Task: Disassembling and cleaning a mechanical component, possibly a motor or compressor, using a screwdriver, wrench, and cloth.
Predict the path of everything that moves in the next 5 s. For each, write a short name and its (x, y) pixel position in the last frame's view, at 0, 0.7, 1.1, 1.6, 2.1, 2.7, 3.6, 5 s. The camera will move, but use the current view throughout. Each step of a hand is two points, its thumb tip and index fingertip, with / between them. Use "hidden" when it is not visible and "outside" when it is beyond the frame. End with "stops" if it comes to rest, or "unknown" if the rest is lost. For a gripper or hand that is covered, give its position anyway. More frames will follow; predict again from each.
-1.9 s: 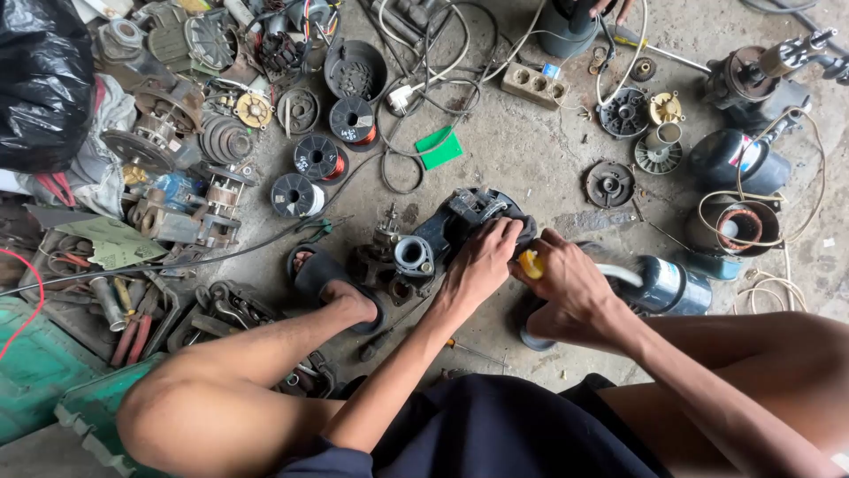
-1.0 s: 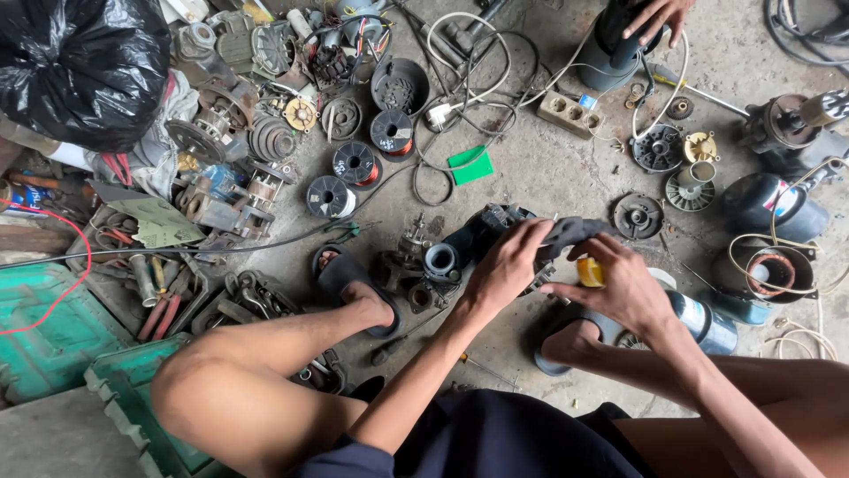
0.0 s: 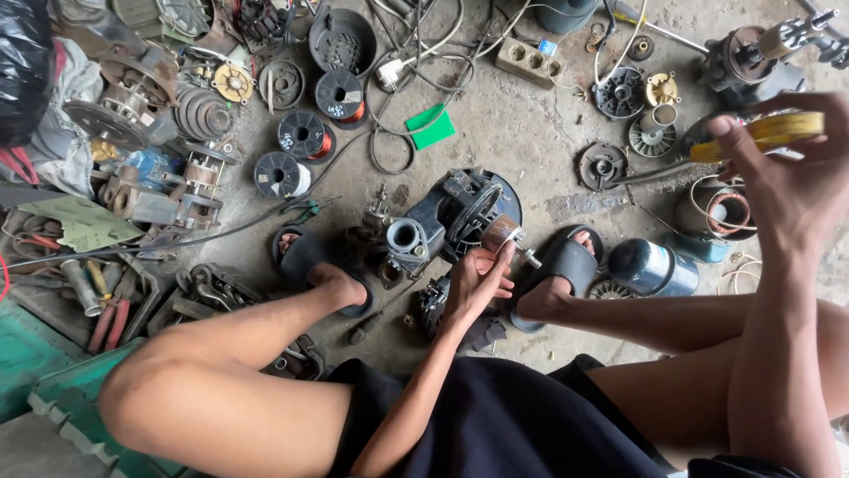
wire brush with yellow handle: (703, 153) (554, 197) (561, 196) (547, 193) (534, 215) (537, 216) (539, 213) (562, 207)
water pump body with exposed rotor: (458, 223) (448, 212) (451, 212) (448, 213) (449, 207) (450, 207) (448, 205) (448, 200)
left hand: (513, 249)/(503, 264) (486, 247)/(499, 256) (497, 245)/(502, 260) (489, 245)/(493, 240) (493, 247)/(494, 239) (490, 248)/(492, 243) (492, 245)/(495, 238) (495, 241)/(492, 249)
right hand: (712, 122)/(778, 104) (612, 190)/(602, 179) (591, 168)/(609, 199) (583, 157)/(606, 185) (559, 181)/(584, 201) (561, 184)/(580, 205) (564, 195)/(578, 209) (582, 191)/(595, 214)

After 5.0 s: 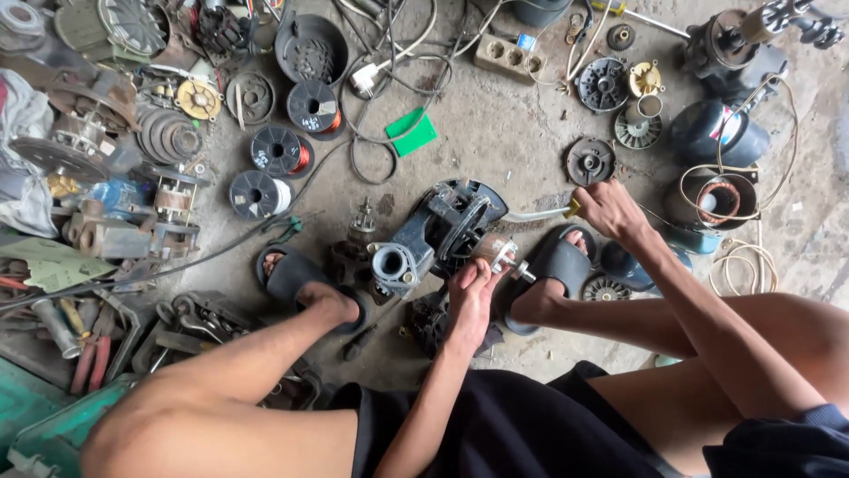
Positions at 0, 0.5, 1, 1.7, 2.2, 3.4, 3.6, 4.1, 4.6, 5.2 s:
wire brush with yellow handle: (554, 212) (584, 175) (583, 176) (555, 208) (552, 218) (546, 232) (559, 217) (570, 215) (573, 216) (544, 240)
left hand: (491, 257)/(489, 267) (493, 267)/(490, 276) (487, 261)/(490, 266) (478, 251)/(500, 256) (483, 259)/(498, 257) (483, 257)/(494, 246) (484, 257)/(496, 247) (482, 260)/(495, 249) (490, 264)/(490, 266) (484, 262)/(486, 260)
right hand: (575, 196)/(589, 218) (615, 197)/(607, 176) (598, 221)/(605, 181) (591, 190)/(622, 237) (584, 195)/(620, 211) (570, 213)/(573, 221) (582, 202)/(600, 219) (598, 204)/(620, 223) (611, 202)/(626, 227) (572, 221)/(588, 241)

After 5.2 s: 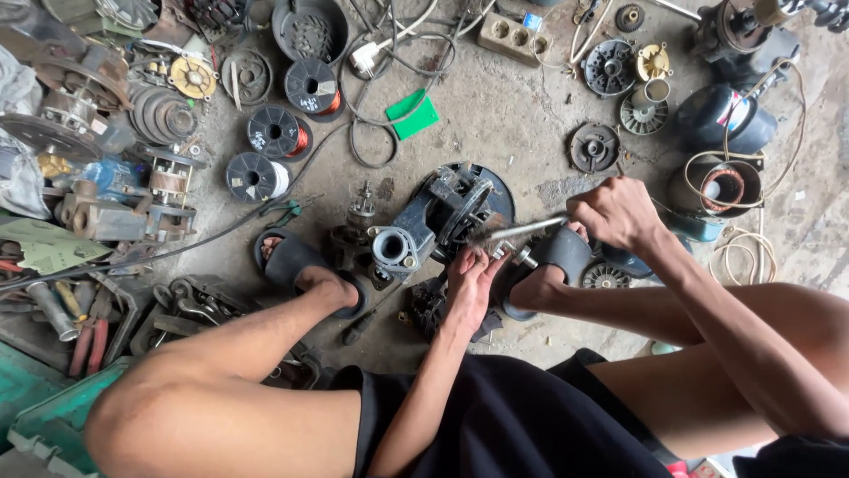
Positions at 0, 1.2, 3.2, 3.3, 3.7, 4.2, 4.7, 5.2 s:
wire brush with yellow handle: (544, 224) (592, 171) (560, 157) (545, 144) (535, 131) (473, 160) (481, 153) (586, 118)
left hand: (484, 247)/(486, 245) (487, 253)/(481, 254) (374, 279)/(344, 274) (446, 249)/(380, 211) (437, 247)/(374, 218) stops
right hand: (573, 205)/(588, 225) (625, 175)/(621, 155) (575, 131)/(596, 176) (561, 127)/(582, 173) (547, 146)/(584, 160) (496, 157)/(540, 158) (492, 154)/(551, 143) (610, 115)/(652, 106)

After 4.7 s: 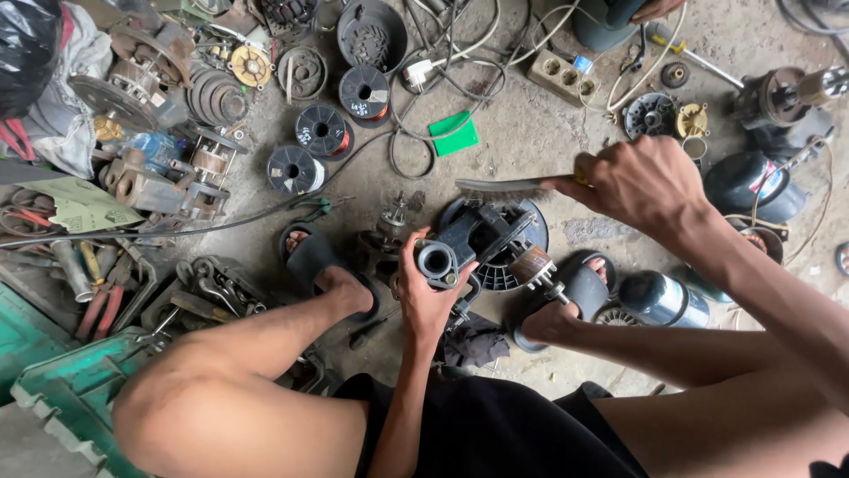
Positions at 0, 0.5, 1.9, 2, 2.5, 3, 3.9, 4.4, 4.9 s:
wire brush with yellow handle: (533, 185) (641, 167) (635, 243) (629, 248) (594, 254) (630, 248) (657, 225) (644, 251) (683, 261)
water pump body with exposed rotor: (483, 244) (485, 243) (500, 245) (500, 245) (492, 244) stops
left hand: (474, 265)/(422, 232) (474, 267)/(424, 231) (530, 308)/(529, 295) (540, 297)/(538, 288) (538, 282)/(543, 280) (521, 285)/(527, 289) (527, 287)/(527, 297) (524, 278)/(526, 290) (525, 279)/(529, 285)
right hand: (546, 187)/(605, 185) (667, 168)/(710, 166) (669, 255)/(694, 261) (665, 262)/(686, 263) (651, 266)/(671, 261) (663, 273)/(678, 256) (682, 267)/(660, 250) (676, 369)/(629, 261) (637, 285)/(664, 258)

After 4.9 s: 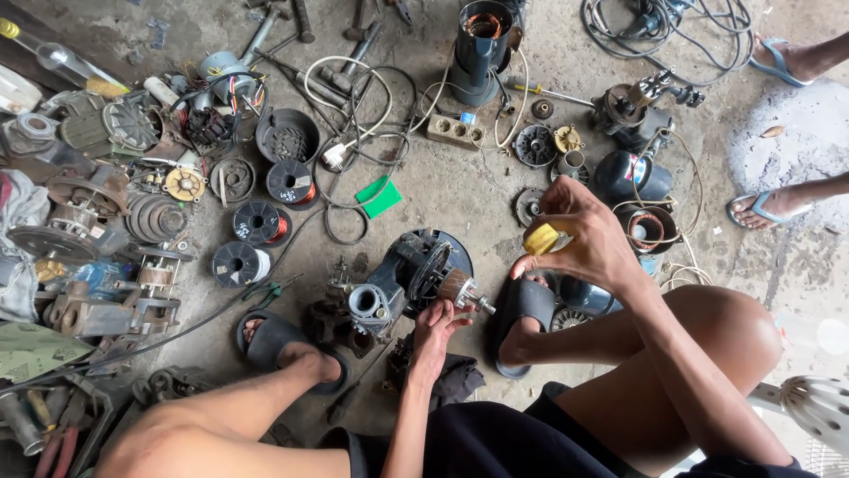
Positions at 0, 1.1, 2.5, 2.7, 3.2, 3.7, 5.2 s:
wire brush with yellow handle: (541, 240) (455, 288) (481, 288) (464, 290) (482, 290) (466, 276) (451, 279)
right hand: (515, 270)/(529, 243) (442, 307)/(457, 318) (478, 279)/(477, 308) (452, 314)/(468, 324) (496, 306)/(492, 325) (458, 269)/(468, 294) (444, 267)/(455, 289)

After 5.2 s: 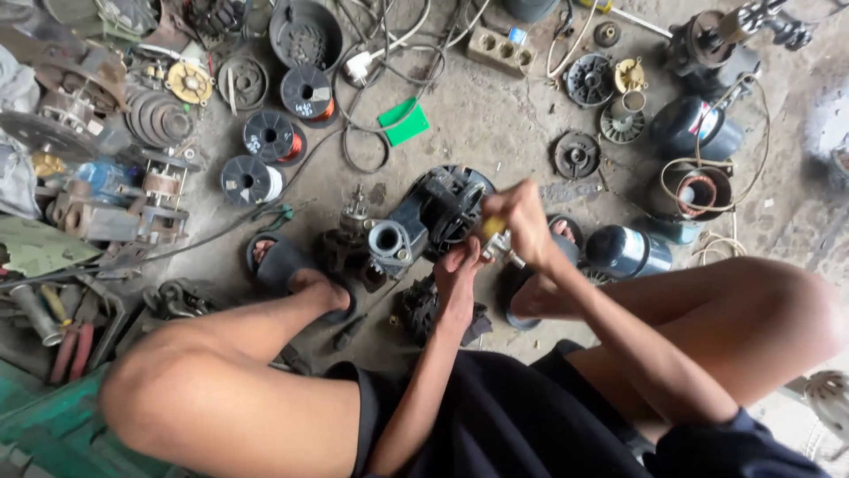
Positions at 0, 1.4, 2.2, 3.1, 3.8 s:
wire brush with yellow handle: (492, 227) (488, 250) (476, 248) (489, 203) (517, 225)
left hand: (475, 245)/(476, 247) (488, 237)/(483, 231) (459, 263)/(467, 263) (465, 230)/(473, 236) (482, 232)/(483, 235)
right hand: (489, 213)/(493, 239) (457, 264)/(481, 281) (447, 242)/(463, 259) (448, 252)/(467, 261) (529, 194)/(521, 236)

